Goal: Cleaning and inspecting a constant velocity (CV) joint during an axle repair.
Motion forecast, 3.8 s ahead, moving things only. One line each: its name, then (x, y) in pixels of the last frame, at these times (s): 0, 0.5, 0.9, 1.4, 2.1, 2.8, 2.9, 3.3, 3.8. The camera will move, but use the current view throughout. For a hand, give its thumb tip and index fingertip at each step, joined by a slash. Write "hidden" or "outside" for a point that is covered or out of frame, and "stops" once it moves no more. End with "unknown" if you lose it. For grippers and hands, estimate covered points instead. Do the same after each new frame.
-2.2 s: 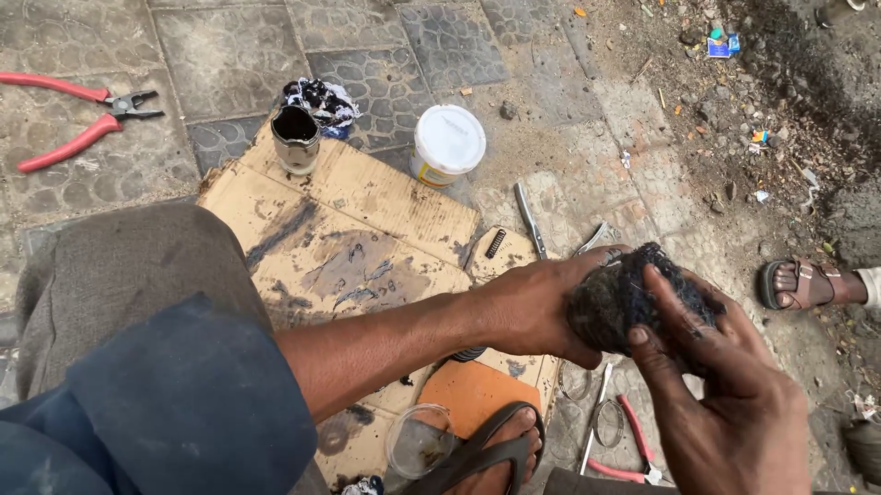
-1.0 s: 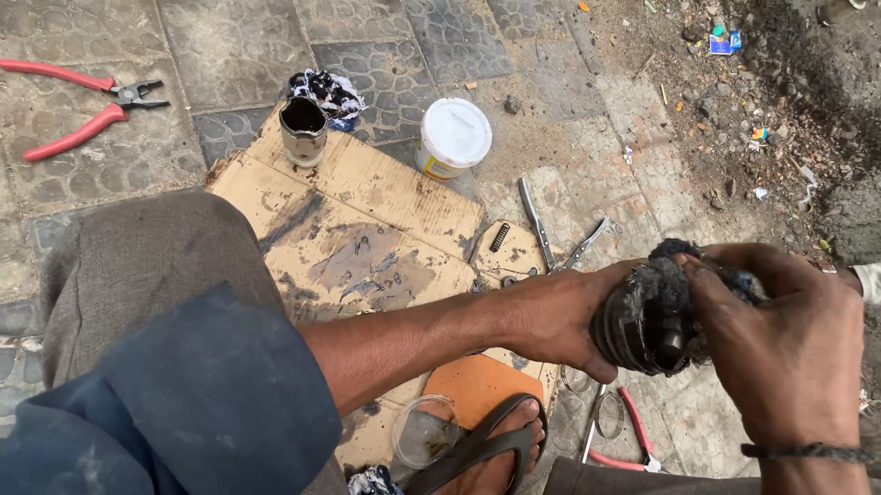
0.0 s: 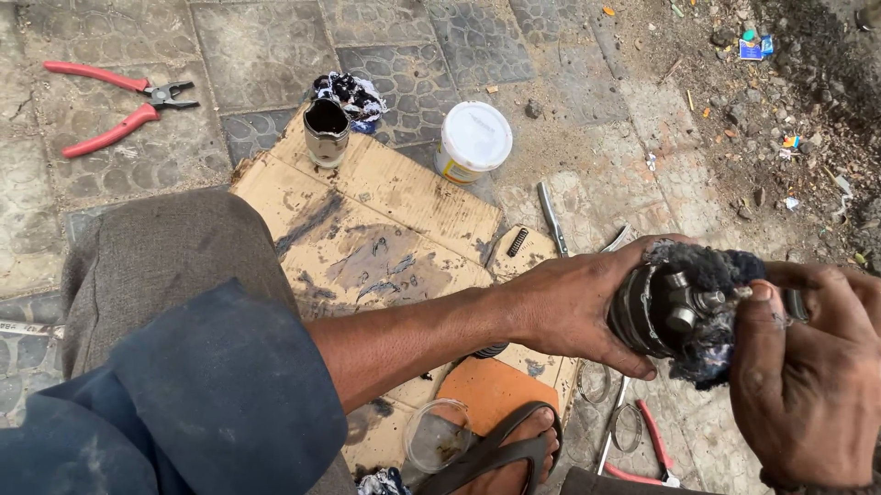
CV axle with black rubber boots: (648, 308) (649, 313) (650, 314) (631, 300) (649, 308) (661, 312) (653, 314) (644, 302) (648, 298)
dark greasy rag: (716, 305) (727, 293) (749, 291) (726, 302) (735, 326) (738, 334) (728, 335) (734, 323) (744, 316)
left hand: (642, 382)/(679, 239) (646, 386)/(673, 244) (639, 389)/(666, 254) (609, 380)/(614, 276) (685, 456)/(657, 403) outside/(840, 454) outside/(778, 413) (403, 386)/(492, 270) outside/(346, 487)
right hand: (749, 301)/(743, 347) (759, 298)/(778, 286) (735, 298)/(776, 240) (698, 312)/(695, 264) (718, 290)/(752, 277) (695, 311)/(752, 284) (693, 317)/(747, 287) (700, 310)/(740, 276) (696, 302)/(741, 270)

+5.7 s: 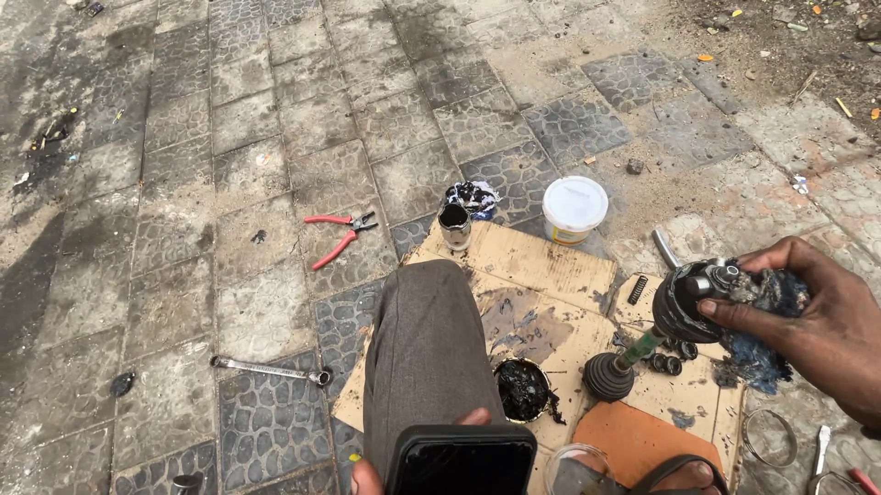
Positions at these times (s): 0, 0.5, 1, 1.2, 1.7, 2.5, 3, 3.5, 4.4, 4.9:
CV axle with black rubber boots: (676, 311) (664, 307) (670, 313) (662, 313) (655, 269) (673, 314) (656, 297) (699, 320) (610, 261) (665, 309)
dark greasy rag: (764, 323) (745, 329) (747, 328) (736, 327) (739, 279) (714, 284) (639, 289) (783, 231) (828, 348) hidden
right hand: (717, 314)/(747, 279) (688, 310)/(722, 283) (693, 311)/(728, 281) (683, 317)/(714, 281) (766, 293)/(753, 266) (711, 223)/(711, 206) (624, 296)/(618, 259) (753, 229)/(750, 214) (835, 338)/(814, 318) outside

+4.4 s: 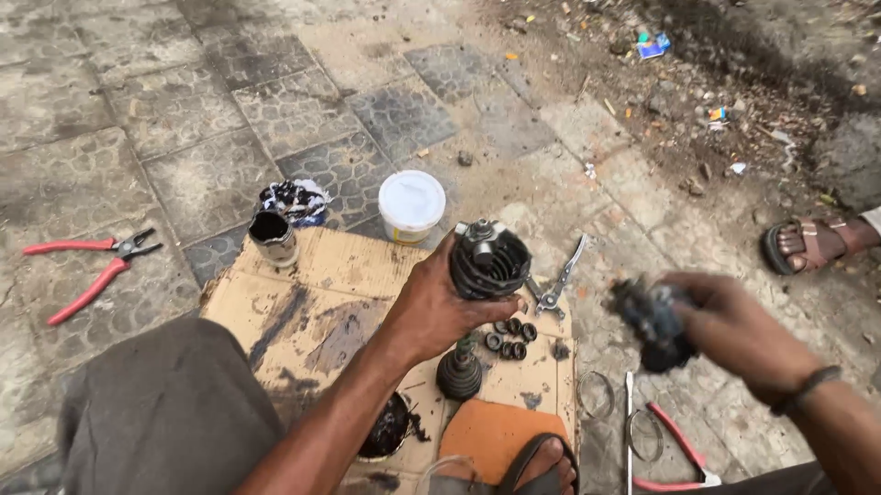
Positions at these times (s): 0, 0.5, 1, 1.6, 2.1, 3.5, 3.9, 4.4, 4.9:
CV axle with black rubber boots: (486, 272) (540, 315) (538, 305) (549, 300) (542, 285) (533, 275) (503, 267) (578, 301) (571, 304)
dark greasy rag: (654, 323) hidden hidden (589, 279) (677, 378) (584, 286) (621, 298) (635, 330) (696, 370)
left hand: (525, 307)/(498, 248) (537, 378)/(542, 281) (560, 368)/(556, 269) (567, 358)/(555, 280) (569, 342)/(543, 260) (556, 321)/(535, 250) (531, 307)/(495, 228) (600, 353)/(583, 279) (599, 363)/(581, 266)
right hand: (659, 315)/(641, 298) (828, 138)/(800, 133) unknown

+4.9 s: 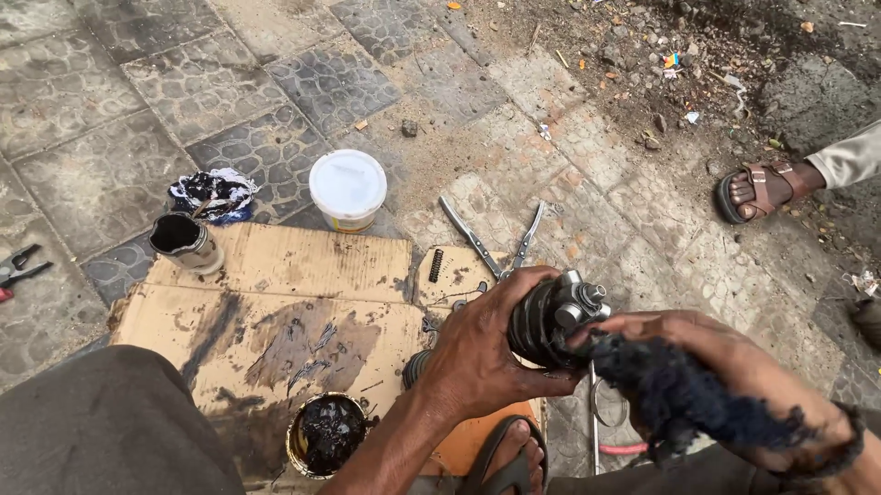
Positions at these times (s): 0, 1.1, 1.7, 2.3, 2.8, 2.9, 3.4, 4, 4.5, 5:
CV axle with black rubber boots: (548, 323) (542, 329) (540, 281) (540, 331) (548, 302) (530, 297) (526, 341) (533, 337) (527, 354) (552, 413)
dark greasy rag: (681, 395) (665, 290) (528, 331) (541, 363) (538, 336) (525, 330) (507, 364) (555, 387) (564, 424) (608, 461)
left hand: (580, 393)/(559, 279) (571, 403)/(544, 268) (549, 357)/(525, 255) (547, 413)/(533, 300) (561, 390)/(536, 274) (554, 390)/(531, 270) (529, 418)/(547, 313) (556, 400)/(513, 290) (547, 388)/(531, 308) outside/(576, 342)
right hand: (647, 340)/(611, 337) (712, 300)/(695, 272) (537, 339)/(543, 337) (565, 366)/(572, 367) (598, 420)/(606, 336) (597, 431)/(589, 335) (606, 433)/(572, 383) (571, 350)/(574, 397) (559, 399)/(556, 443) (595, 433)/(592, 455)

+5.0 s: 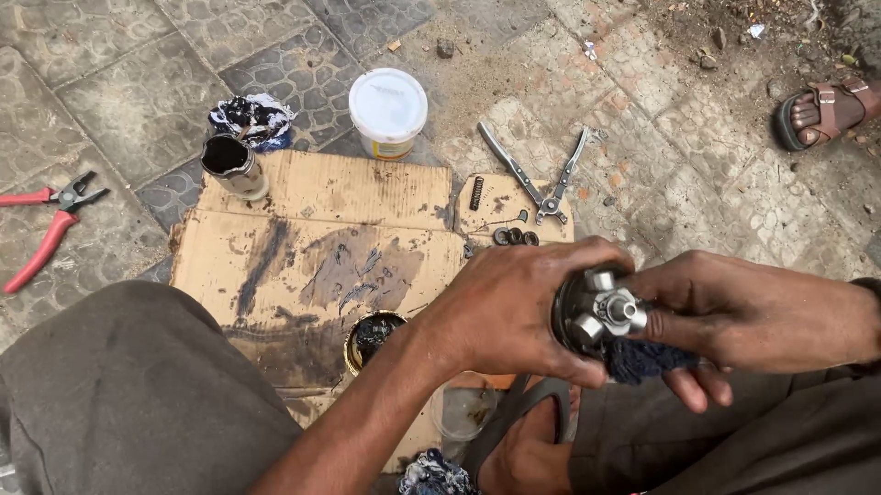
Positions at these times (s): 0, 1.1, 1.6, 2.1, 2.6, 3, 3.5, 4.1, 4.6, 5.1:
CV axle with black rubber boots: (593, 313) (582, 244) (582, 241) (533, 228) (564, 231) (553, 215) (553, 235) (558, 241) (555, 220) (546, 221)
dark greasy rag: (647, 359) (613, 285) (621, 283) (767, 213) (784, 188) (721, 200) (687, 221) (609, 216) (675, 245) (672, 209)
left hand: (604, 387)/(619, 245) (605, 309)/(573, 191) (615, 297)/(579, 191) (576, 287)/(550, 193) (595, 292)/(566, 180) (597, 272)/(549, 163) (584, 292)/(564, 201) (575, 308)/(564, 206) (584, 288)/(550, 177) (592, 279)/(534, 150)
right hand: (635, 334)/(630, 356) (608, 277)/(617, 300) (635, 255)/(638, 308) (810, 214)/(792, 264) (798, 201)/(790, 188) (736, 222)/(736, 213) (707, 232)/(722, 203) (625, 258)/(614, 258) (683, 204)/(648, 216) (716, 183)/(701, 171)

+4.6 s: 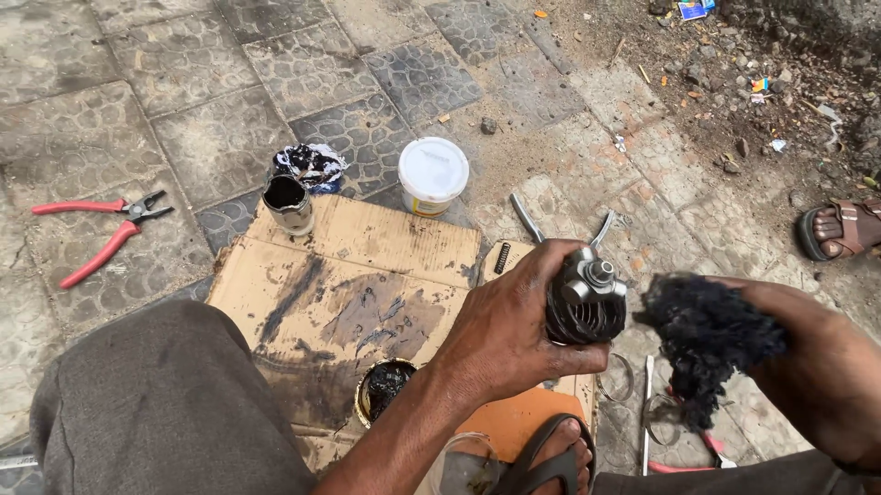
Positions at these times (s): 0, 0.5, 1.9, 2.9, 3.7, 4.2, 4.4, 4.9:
CV axle with black rubber boots: (586, 298) (579, 300) (599, 298) (594, 332) (624, 351) (616, 359) (614, 352) (629, 351)
dark greasy rag: (705, 338) (703, 302) (766, 375) (701, 330) (679, 352) (678, 373) (668, 374) (652, 401)
left hand: (612, 370)/(585, 257) (620, 363)/(572, 232) (642, 372)/(600, 264) (605, 396)/(607, 300) (625, 432)/(631, 302) (624, 427)/(623, 306) (609, 426)/(632, 313) (626, 409)/(649, 300)
right hand: (715, 298)/(678, 305) (749, 283)/(733, 269) (767, 346)/(719, 338) (706, 324)/(716, 312) (674, 400)/(630, 348) (737, 399)/(661, 345) (726, 394)/(685, 356) (721, 461)/(660, 435)

